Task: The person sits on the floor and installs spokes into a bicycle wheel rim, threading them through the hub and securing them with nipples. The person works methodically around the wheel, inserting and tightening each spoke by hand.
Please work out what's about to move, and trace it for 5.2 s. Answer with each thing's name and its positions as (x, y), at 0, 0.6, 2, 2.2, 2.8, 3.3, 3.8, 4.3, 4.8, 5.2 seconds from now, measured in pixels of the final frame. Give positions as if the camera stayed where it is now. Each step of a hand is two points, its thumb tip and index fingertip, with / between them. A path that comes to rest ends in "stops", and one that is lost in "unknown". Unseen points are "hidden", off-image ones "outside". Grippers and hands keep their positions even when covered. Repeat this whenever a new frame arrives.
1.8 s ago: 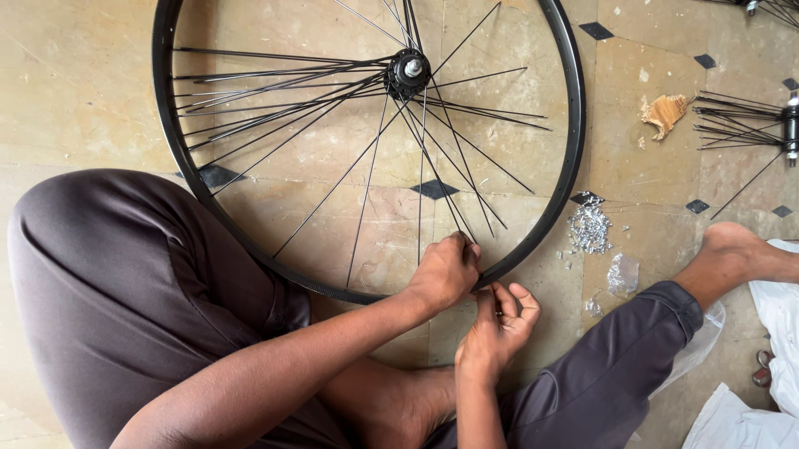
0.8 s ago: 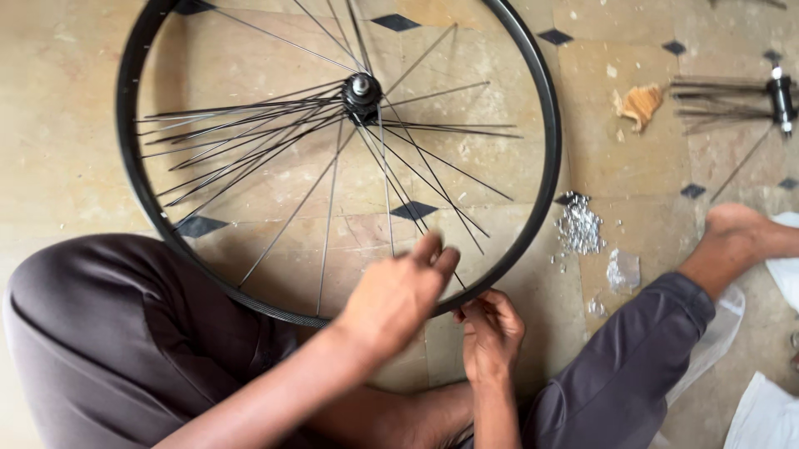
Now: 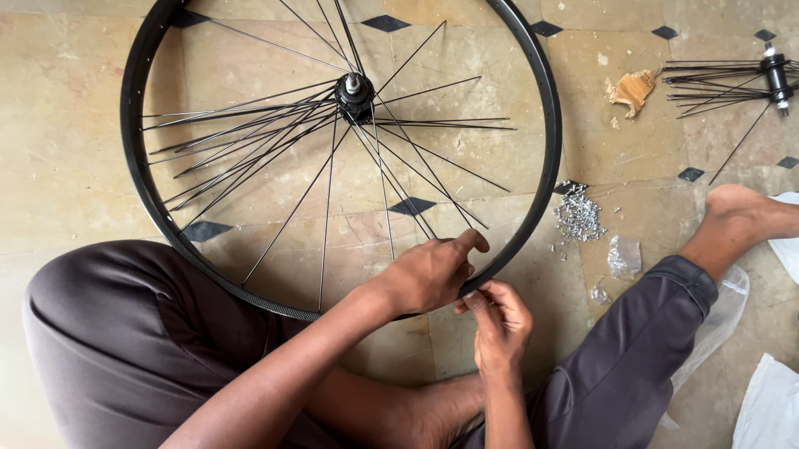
black bicycle wheel with hub and spokes: (353, 96) (352, 95) (353, 94) (354, 94) (353, 94) (352, 92) (352, 96) (352, 104) (357, 107) (366, 109)
left hand: (463, 273)/(478, 245) (466, 271)/(481, 245) (458, 280)/(468, 263) (464, 274)/(470, 257) (459, 277)/(478, 242) (452, 281)/(470, 252) (440, 277)/(456, 261) (414, 268)/(414, 262) (414, 175)/(391, 144) (413, 153)/(377, 122)
right hand: (472, 292)/(474, 284) (466, 292)/(477, 282) (463, 294)/(467, 285) (464, 292)/(468, 284) (463, 291)/(468, 284) (462, 291)/(468, 282) (467, 287)/(476, 274) (424, 306)/(434, 288) (417, 286)/(429, 278) (433, 274)/(440, 266)

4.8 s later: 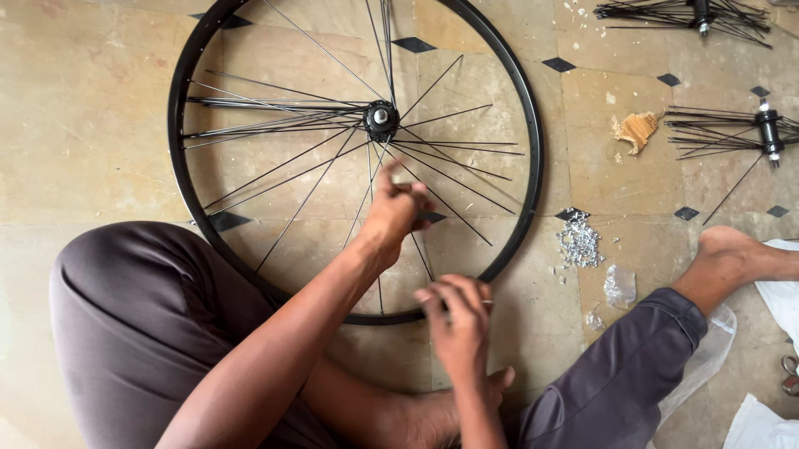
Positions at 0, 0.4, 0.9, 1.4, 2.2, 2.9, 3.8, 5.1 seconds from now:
black bicycle wheel with hub and spokes: (381, 121) (387, 124) (397, 124) (391, 123) (370, 122) (387, 119) (388, 117) (378, 110)
left hand: (426, 189)/(407, 158) (429, 169)/(396, 137) (439, 158)/(436, 153) (495, 276)/(503, 262) (435, 286)/(438, 289) (460, 283)/(468, 281) (465, 291)/(472, 282) (454, 290)/(465, 276)
right hand: (421, 296)/(433, 289) (437, 286)/(444, 279) (483, 228)/(501, 208) (549, 278)/(545, 270) (515, 297)/(515, 292) (468, 314)/(506, 301) (471, 310)/(477, 306) (447, 336)/(467, 300)

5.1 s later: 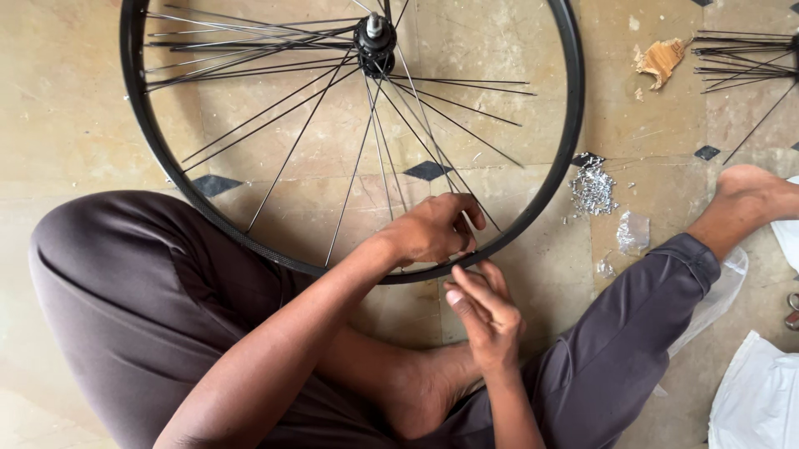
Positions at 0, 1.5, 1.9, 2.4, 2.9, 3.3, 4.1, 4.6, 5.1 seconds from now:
black bicycle wheel with hub and spokes: (375, 44) (374, 47) (372, 48) (366, 50) (365, 48) (365, 47) (361, 54) (360, 51) (374, 45)
left hand: (465, 244)/(476, 228) (469, 242)/(466, 218) (466, 238)/(465, 217) (455, 240)/(454, 218) (456, 240)/(455, 220) (459, 242)/(463, 232) (401, 260)/(402, 259) (445, 222)/(429, 230) (469, 224)/(463, 241)
right hand: (458, 290)/(479, 253) (471, 264)/(476, 257) (468, 267)/(474, 260) (462, 267)/(468, 260) (460, 266)/(467, 260) (461, 265)/(466, 260) (547, 223)/(555, 219) (467, 259)/(466, 251) (491, 259)/(493, 245)

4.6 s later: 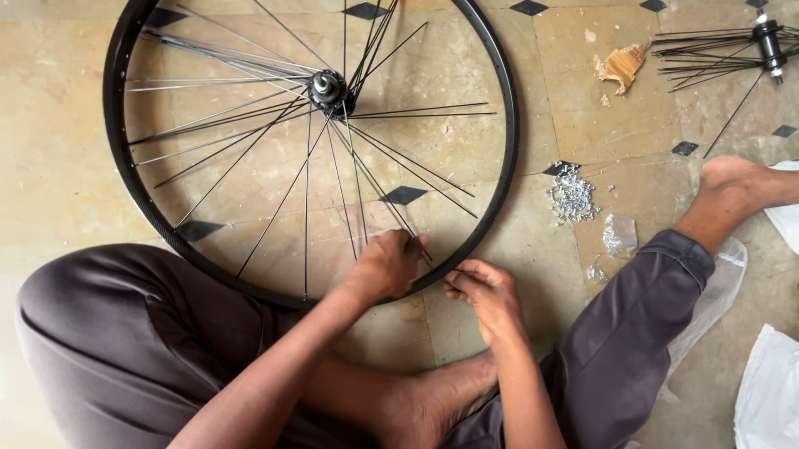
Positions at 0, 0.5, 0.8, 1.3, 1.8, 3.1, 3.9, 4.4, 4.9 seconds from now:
left hand: (429, 243)/(415, 253) (451, 243)/(448, 260) (459, 246)/(455, 268) (462, 255)/(450, 265) (464, 257)/(452, 271) (444, 256)/(447, 225) (446, 267)/(452, 258) (448, 270)/(454, 252) (446, 277)/(461, 258)
right hand: (457, 277)/(455, 269) (478, 275)/(479, 261) (468, 286)/(512, 259) (468, 285)/(527, 253) (466, 288)/(527, 244) (459, 285)/(469, 276) (453, 288)/(461, 280) stops

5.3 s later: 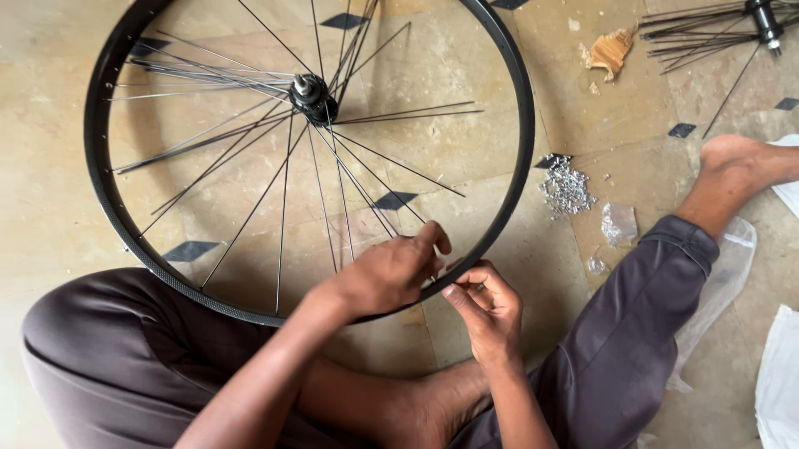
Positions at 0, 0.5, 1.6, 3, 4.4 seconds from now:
left hand: (432, 264)/(441, 242) (436, 276)/(446, 261) (430, 280)/(449, 271) (363, 151)/(322, 127) (406, 165)/(434, 174)
right hand: (447, 290)/(454, 285) (450, 288)/(457, 280) (456, 294)/(464, 273) (363, 320)/(373, 303) (488, 167)/(472, 158)

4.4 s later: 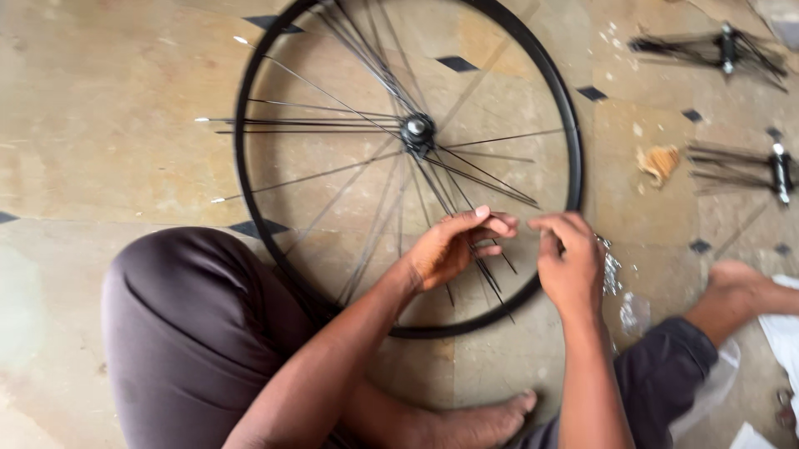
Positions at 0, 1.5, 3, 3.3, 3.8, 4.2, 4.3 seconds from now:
left hand: (484, 212)/(504, 226) (461, 310)/(467, 315) (486, 311)/(490, 306) (486, 301)/(490, 305) (485, 301)/(492, 281) stops
right hand: (551, 234)/(539, 222) (488, 330)/(486, 327) (495, 337)/(514, 340) stops

